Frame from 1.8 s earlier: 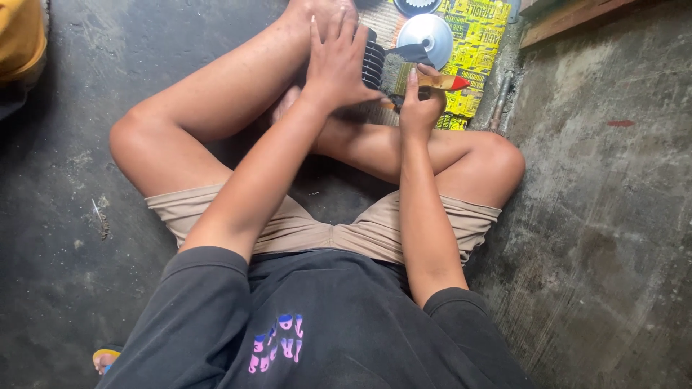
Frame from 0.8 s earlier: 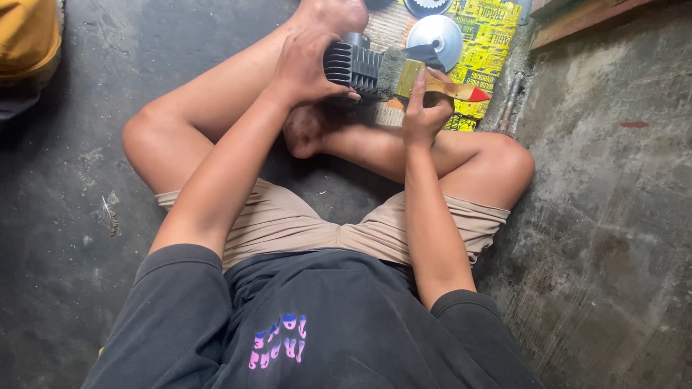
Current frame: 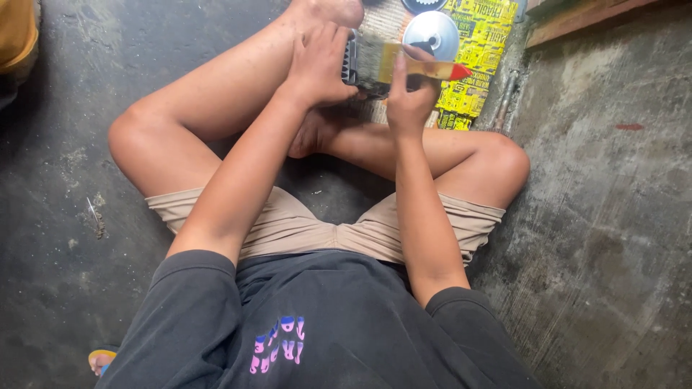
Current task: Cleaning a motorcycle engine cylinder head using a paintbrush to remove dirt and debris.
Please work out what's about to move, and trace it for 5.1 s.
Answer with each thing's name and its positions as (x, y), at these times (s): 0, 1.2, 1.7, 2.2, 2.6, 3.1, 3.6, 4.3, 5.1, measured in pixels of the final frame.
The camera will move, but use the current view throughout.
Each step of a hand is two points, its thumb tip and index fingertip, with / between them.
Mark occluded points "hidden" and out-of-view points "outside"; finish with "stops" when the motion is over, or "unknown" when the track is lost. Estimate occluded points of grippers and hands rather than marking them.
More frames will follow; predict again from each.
wooden paintbrush with red tip: (411, 66) (416, 82) (412, 81) (406, 81) (399, 82) (402, 78) (401, 79) (407, 73) (389, 84)
black finned engine cylinder head: (359, 63) (364, 68) (353, 75) stops
left hand: (353, 92)/(346, 38) (358, 92)/(357, 37) (354, 98)/(342, 50) (355, 98)/(339, 47) (352, 97)/(337, 50) (352, 100)/(334, 26) (354, 100)/(333, 30) (362, 109)/(342, 32) (344, 104)/(327, 29)
right hand: (399, 60)/(404, 49) (407, 79)/(415, 67) (401, 77)/(409, 66) (398, 77)/(406, 65) (389, 76)/(399, 62) (394, 74)/(401, 61) (391, 75)/(400, 60) (396, 69)/(403, 55) (377, 78)/(385, 66)

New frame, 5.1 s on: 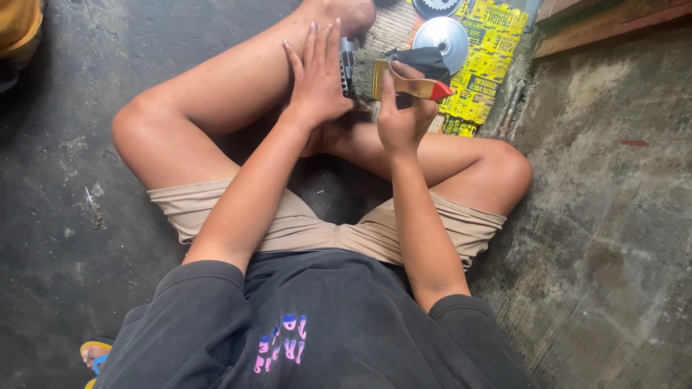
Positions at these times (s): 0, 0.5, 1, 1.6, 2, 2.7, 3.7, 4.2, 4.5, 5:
wooden paintbrush with red tip: (400, 83) (390, 76) (401, 56) (397, 70) (383, 72) (358, 82) (346, 102) stops
black finned engine cylinder head: (357, 73) (355, 76) (360, 77) (357, 76) (354, 82) (343, 88) (326, 124) stops
left hand: (349, 101)/(334, 24) (365, 108)/(329, 26) (360, 102)/(331, 27) (362, 103)/(338, 28) (367, 114)/(342, 34) (341, 109)/(315, 49) (370, 106)/(354, 60) (389, 175)/(401, 97) (360, 120)/(346, 54) (325, 5)/outside
right hand: (387, 77)/(395, 64) (377, 69)/(384, 58) (394, 49)/(403, 38) (393, 63)/(405, 58) (397, 64)/(390, 65) (401, 69)/(403, 63) (431, 79)/(431, 66) (518, 231)/(483, 209) (416, 228)/(392, 206) (377, 176)/(371, 158)

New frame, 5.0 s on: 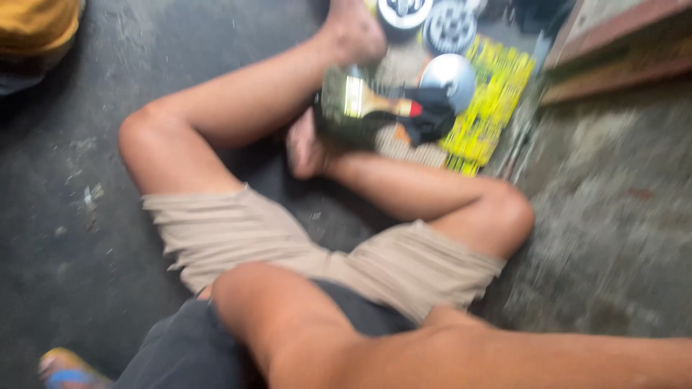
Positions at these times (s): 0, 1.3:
left hand: (357, 59)/outside outside
right hand: (390, 219)/(386, 201) (289, 126)/(288, 109)

